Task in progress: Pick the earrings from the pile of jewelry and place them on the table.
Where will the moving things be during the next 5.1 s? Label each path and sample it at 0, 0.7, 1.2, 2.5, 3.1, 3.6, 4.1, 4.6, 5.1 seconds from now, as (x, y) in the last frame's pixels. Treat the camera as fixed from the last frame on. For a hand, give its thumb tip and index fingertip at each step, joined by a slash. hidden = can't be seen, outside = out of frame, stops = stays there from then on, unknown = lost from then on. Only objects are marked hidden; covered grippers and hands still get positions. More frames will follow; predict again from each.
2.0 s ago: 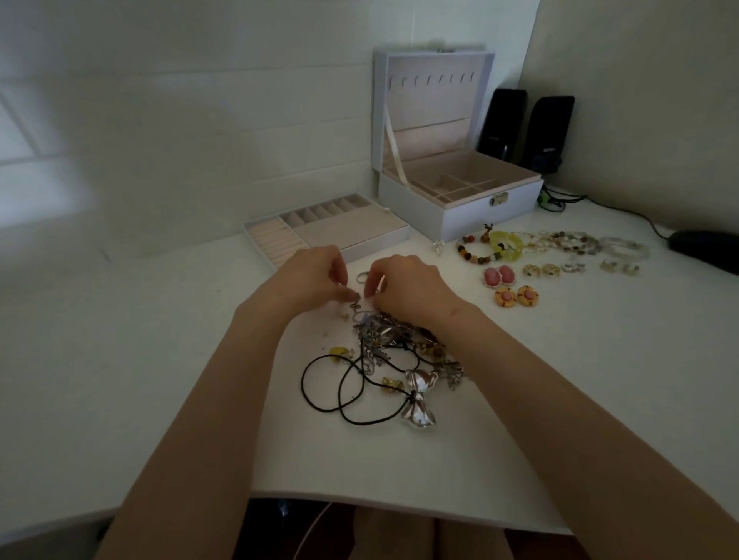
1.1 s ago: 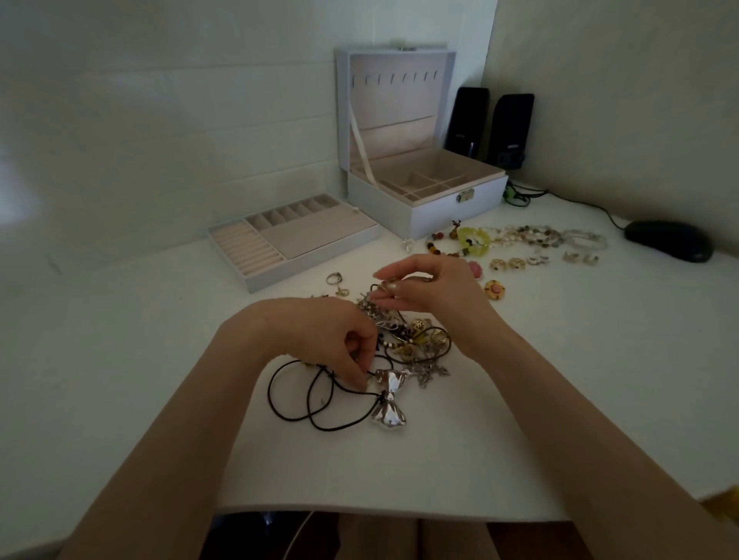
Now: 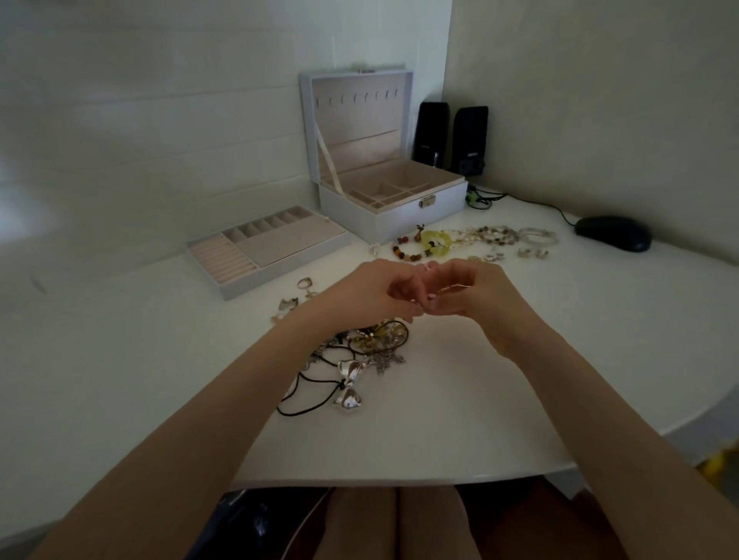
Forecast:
pink flower earring: hidden (498, 325) (505, 328) (504, 305) (497, 286) (490, 278) (486, 279) (483, 279) (478, 280)
pink flower earring: hidden (478, 320) (467, 320) (474, 303) (488, 284) (485, 276) (480, 276) (475, 277) (470, 278)
left hand: (421, 313)/(425, 305) (474, 320)/(478, 315) (469, 315)/(470, 304) (483, 305)/(476, 290) (499, 309)/(490, 283) (505, 301)/(482, 274) (511, 304)/(490, 272) (436, 311)/(415, 293) (352, 329)/(348, 315)
right hand: (430, 312)/(420, 288) (491, 332)/(488, 305) (484, 306)/(482, 290) (502, 303)/(500, 294) (508, 303)/(494, 281) (510, 292)/(495, 269) (505, 298)/(485, 272) (439, 297)/(427, 288) (372, 314)/(368, 309)

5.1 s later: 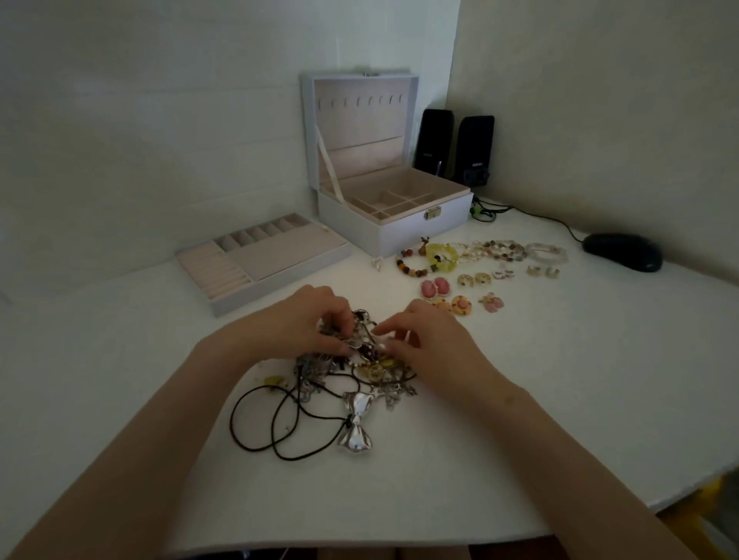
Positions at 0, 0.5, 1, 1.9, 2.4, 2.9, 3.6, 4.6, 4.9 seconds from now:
black and pink earring: hidden (365, 351) (369, 350) (386, 315) (389, 325) (388, 334) (388, 337) (402, 336) (406, 333)
black and pink earring: hidden (329, 353) (329, 353) (329, 353) (329, 353) (329, 353) hidden (365, 313) (359, 283)
left hand: (354, 353)/(350, 338) (309, 312)/(312, 307) (369, 351)/(372, 332) (363, 307)/(380, 303) (369, 311)/(364, 310) (363, 336)/(361, 330) (353, 347)/(350, 337) (366, 320)/(363, 312) (363, 290)/(359, 283)
right hand: (377, 337)/(371, 330) (392, 333)/(383, 333) (374, 345)/(375, 346) (396, 311)/(399, 311) (391, 311)/(397, 315) (388, 317)/(399, 324) (385, 318)/(396, 324) (386, 317)/(398, 323) (390, 308)/(399, 316)

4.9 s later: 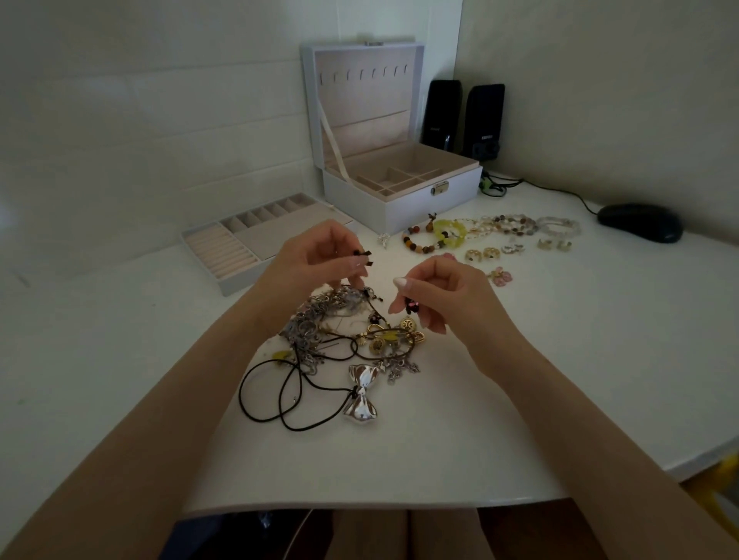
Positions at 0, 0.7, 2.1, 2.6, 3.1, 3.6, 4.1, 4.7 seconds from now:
black and pink earring: (412, 306) hidden (405, 301) (405, 297) (406, 301) (398, 305) (391, 306) (409, 282)
black and pink earring: (364, 256) (389, 280) hidden (366, 293) (366, 283) (371, 276) (365, 274) (382, 282)
left hand: (368, 263)/(363, 257) (385, 289)/(385, 277) (355, 316)/(364, 310) (363, 296)/(361, 297) (361, 275)/(359, 280) (365, 269)/(366, 272) (359, 267)/(366, 260) (388, 267)/(402, 258)
right hand: (396, 281)/(405, 289) (399, 297)/(396, 278) (407, 295)/(399, 268) (409, 292)/(401, 269) (413, 298)/(397, 279) (393, 304)/(387, 289) (390, 309)/(393, 300) (415, 281)/(411, 274)

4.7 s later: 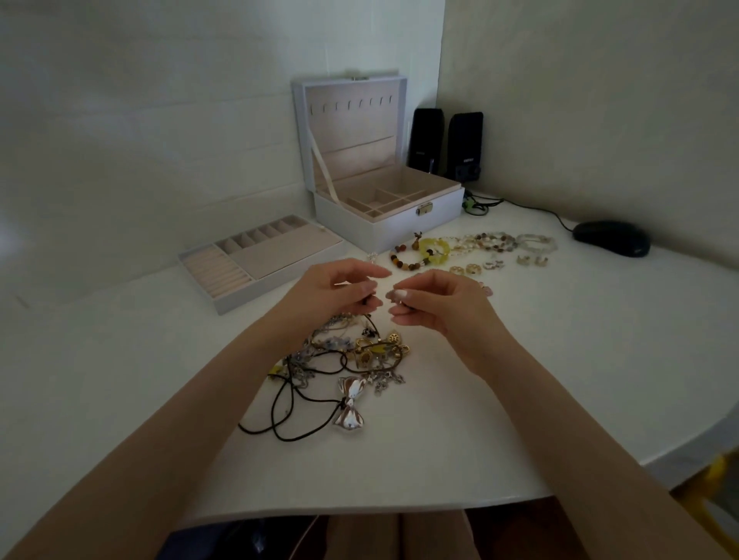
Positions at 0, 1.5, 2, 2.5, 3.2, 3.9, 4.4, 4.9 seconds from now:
black and pink earring: (394, 298) (543, 314) (525, 291) (519, 287) (516, 280) stops
black and pink earring: (368, 299) (523, 316) (509, 296) (511, 294) (505, 286) stops
left hand: (374, 284)/(387, 276) (519, 294)/(527, 295) (506, 274)/(502, 268) (510, 282)/(502, 278) (503, 268)/(493, 268) (503, 281)/(497, 276) (491, 274)/(490, 271) (492, 271)/(493, 262)
right hand: (399, 298)/(395, 290) (537, 303)/(529, 287) (520, 282)/(516, 269) (523, 292)/(518, 277) (516, 285)/(511, 279) (516, 286)/(511, 278) (514, 279)/(506, 274) (522, 278)/(511, 268)

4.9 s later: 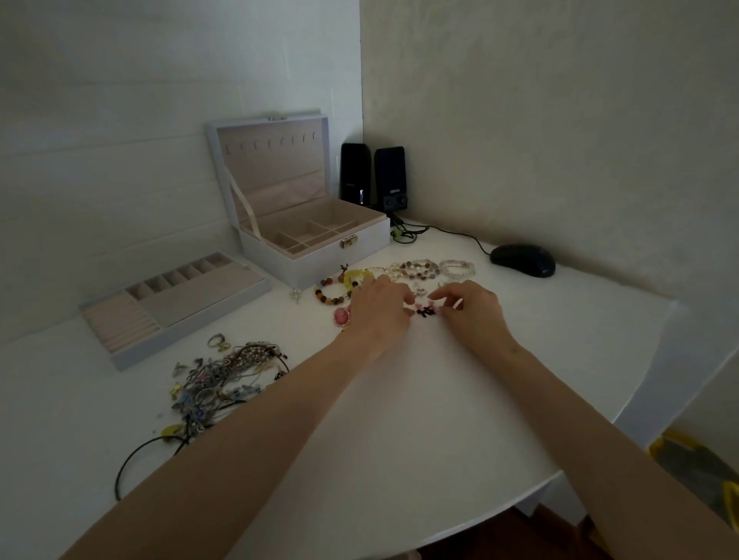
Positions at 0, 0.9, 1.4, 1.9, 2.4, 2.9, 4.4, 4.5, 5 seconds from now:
silver hoop earring: (216, 341) (216, 341) (216, 341) (216, 341) (212, 347) hidden (298, 309) stops
left hand: (410, 302)/(412, 292) (213, 342)/(215, 336) (229, 381)/(225, 365) (208, 341)/(213, 334) (211, 344)/(203, 344) (256, 320)/(243, 317) (221, 372)/(215, 349) (215, 384)/(216, 348) (227, 349)/(231, 338)
right hand: (439, 306)/(429, 297) (286, 338)/(264, 337) (277, 342)/(275, 341) (273, 356)/(250, 364) (267, 354)/(243, 363) (266, 355)/(245, 363) (278, 347)/(266, 352) (274, 348)/(266, 351) (250, 352)/(239, 348)

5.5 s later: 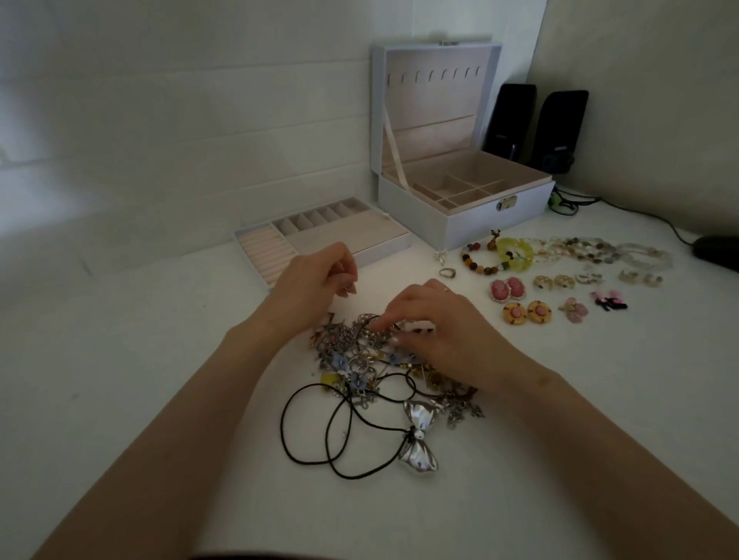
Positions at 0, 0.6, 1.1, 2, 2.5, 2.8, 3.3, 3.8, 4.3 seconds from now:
pale blue dangling earring: hidden hidden (369, 357) (434, 286) (419, 307) (428, 297) (441, 309) (451, 295) (481, 302)
left hand: (349, 276)/(354, 279) (360, 313)/(360, 303) (355, 294)/(353, 288) (397, 332)/(411, 325) (395, 325)/(391, 342) (405, 345)/(400, 337) (396, 319)/(389, 316) (412, 309)/(406, 292) (458, 291)/(453, 287)
right hand: (387, 335)/(368, 329) (381, 349)/(373, 344) (359, 357)/(369, 352) (424, 273)/(416, 264) (410, 301)/(419, 297) (415, 302)/(414, 298) (401, 322)/(412, 320) (404, 294)/(414, 299) (458, 294)/(463, 302)

